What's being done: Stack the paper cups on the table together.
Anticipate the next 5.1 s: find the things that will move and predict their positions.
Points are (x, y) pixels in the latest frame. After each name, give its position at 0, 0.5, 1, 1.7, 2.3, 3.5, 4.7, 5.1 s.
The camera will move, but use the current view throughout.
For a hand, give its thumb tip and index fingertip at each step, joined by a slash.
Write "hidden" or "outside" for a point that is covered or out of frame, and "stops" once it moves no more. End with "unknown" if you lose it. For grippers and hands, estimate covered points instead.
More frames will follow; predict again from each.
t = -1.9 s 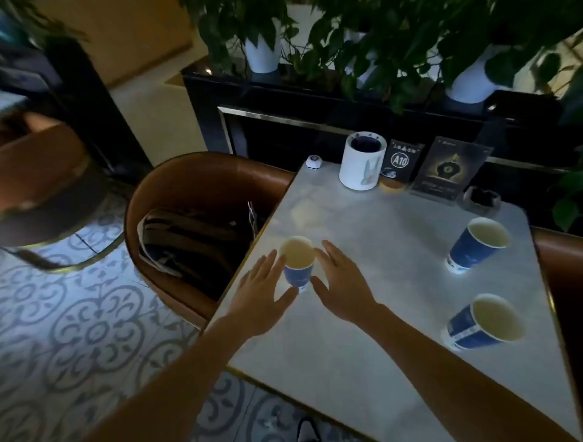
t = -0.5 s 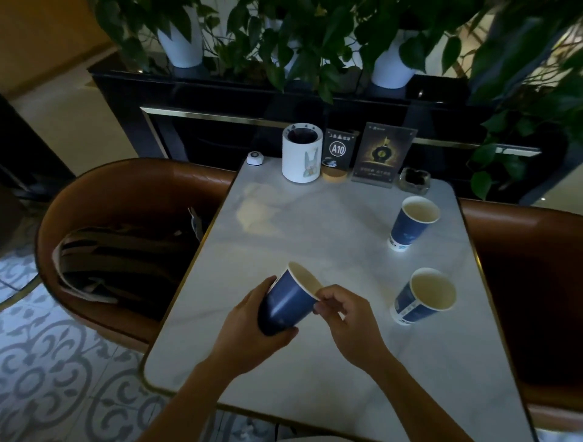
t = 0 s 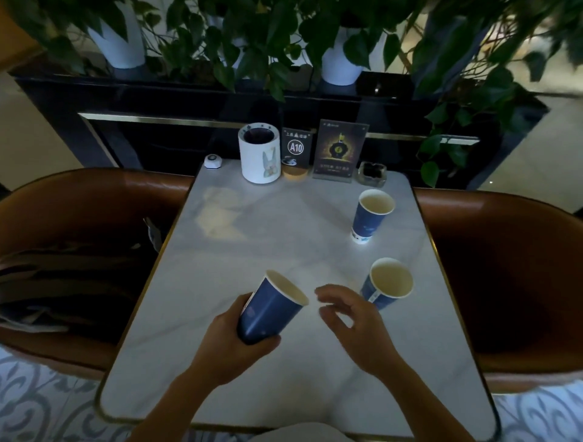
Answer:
blue paper cup: (271, 307) (275, 310) (277, 310) (278, 319) (289, 321) (296, 286) (284, 305) (278, 318)
blue paper cup: (386, 283) (386, 283) (383, 285) (352, 267) (318, 294) (311, 272) (301, 290) (296, 302)
blue paper cup: (372, 216) (372, 216) (372, 216) (372, 216) (372, 216) (372, 216) (349, 237) (343, 255)
left hand: (278, 341)/(264, 307) (281, 339)/(268, 307) (287, 334)/(270, 304) (289, 352)/(268, 312) (302, 355)/(280, 303) (308, 314)/(286, 281) (297, 334)/(276, 300) (293, 351)/(271, 311)
right hand: (321, 307)/(319, 292) (389, 294)/(392, 281) (383, 295)/(387, 286) (393, 259)/(388, 257) (339, 280)/(329, 277) (351, 237)/(344, 235) (370, 239)/(368, 232) (372, 254)/(368, 243)

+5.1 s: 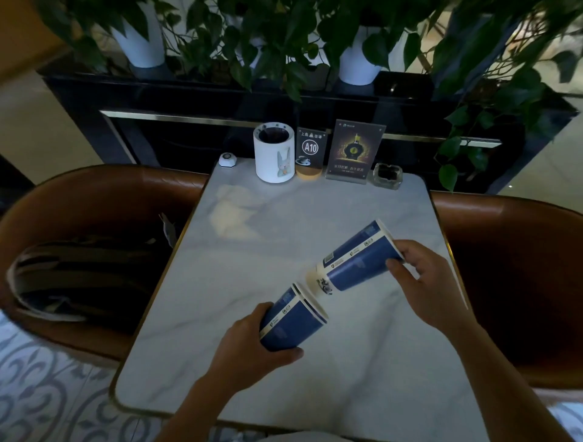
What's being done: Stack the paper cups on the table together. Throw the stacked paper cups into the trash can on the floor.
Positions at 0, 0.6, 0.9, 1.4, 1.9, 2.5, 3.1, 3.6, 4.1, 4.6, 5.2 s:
blue paper cup: (291, 319) (297, 329) (298, 341) (285, 369) (259, 413) outside outside outside outside outside outside
blue paper cup: (309, 303) (317, 308) (319, 320) (313, 352) (300, 382) outside outside outside outside outside outside
blue paper cup: (358, 258) (323, 301) (323, 315) (318, 349) (307, 380) outside outside outside outside outside outside
left hand: (305, 353)/(283, 312) (311, 365)/(286, 315) (314, 380)/(289, 325) (300, 414)/(284, 354) outside/(242, 413) outside outside outside outside outside outside
right hand: (388, 258)/(384, 246) (337, 307)/(327, 298) (324, 315)/(323, 281) (284, 375)/(292, 317) (273, 409)/(282, 350) outside outside outside outside outside outside

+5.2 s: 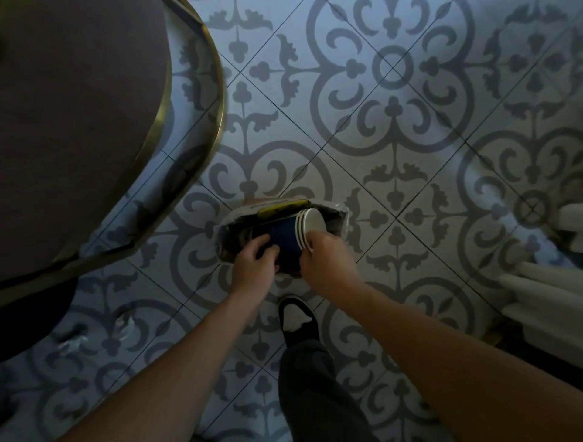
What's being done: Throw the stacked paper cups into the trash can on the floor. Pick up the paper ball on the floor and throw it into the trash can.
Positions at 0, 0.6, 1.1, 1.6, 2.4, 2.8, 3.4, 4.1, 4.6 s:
blue paper cup: (302, 231) (313, 236) (313, 236) (313, 236) hidden hidden hidden hidden hidden
crumpled white paper ball: (73, 410) (73, 410) (73, 410) (73, 410) (73, 410) (80, 411) (78, 408) (75, 403) (87, 399)
crumpled white paper ball: (71, 344) (71, 344) (71, 344) (71, 344) (71, 344) (70, 348) (68, 353) (38, 411) (67, 420)
left hand: (273, 245)/(270, 234) (192, 340)/(198, 342) outside outside outside (77, 431)/(50, 419) (71, 426)/(71, 418) (39, 427)/(61, 410) (31, 427)/(62, 405)
right hand: (309, 248)/(307, 251) (271, 303)/(273, 310) outside outside outside/(60, 436) (84, 381)/(47, 392) (93, 352)/(63, 356) (72, 397)/(35, 420) (85, 407)/(66, 425)

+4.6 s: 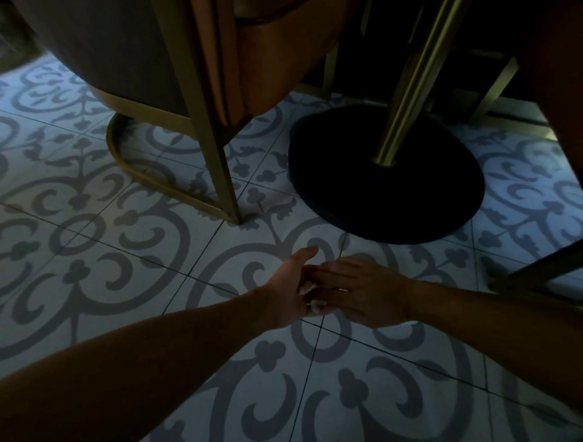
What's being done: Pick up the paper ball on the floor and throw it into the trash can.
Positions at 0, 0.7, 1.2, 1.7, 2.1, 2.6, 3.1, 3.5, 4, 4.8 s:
crumpled white paper ball: (311, 299) hidden hidden hidden (303, 288) (299, 288) (231, 310) outside hidden hidden
crumpled white paper ball: (308, 287) hidden hidden hidden (307, 277) (304, 278) (229, 294) hidden hidden hidden
crumpled white paper ball: (408, 314) (408, 314) (408, 314) (408, 314) (400, 317) (381, 303) (327, 317) (336, 313) hidden hidden
left hand: (316, 251)/(334, 275) (330, 243)/(336, 269) (319, 238)/(330, 269) (327, 265)/(327, 271) (314, 255)/(318, 274) (305, 254)/(313, 275) (221, 263)/(238, 284) unknown
right hand: (338, 306)/(309, 290) (347, 300)/(312, 283) (355, 294)/(318, 277) (412, 304)/(402, 284) (401, 327)/(398, 306) (390, 305)/(381, 301) (309, 315)/(326, 332) (252, 350)/(294, 350) unknown

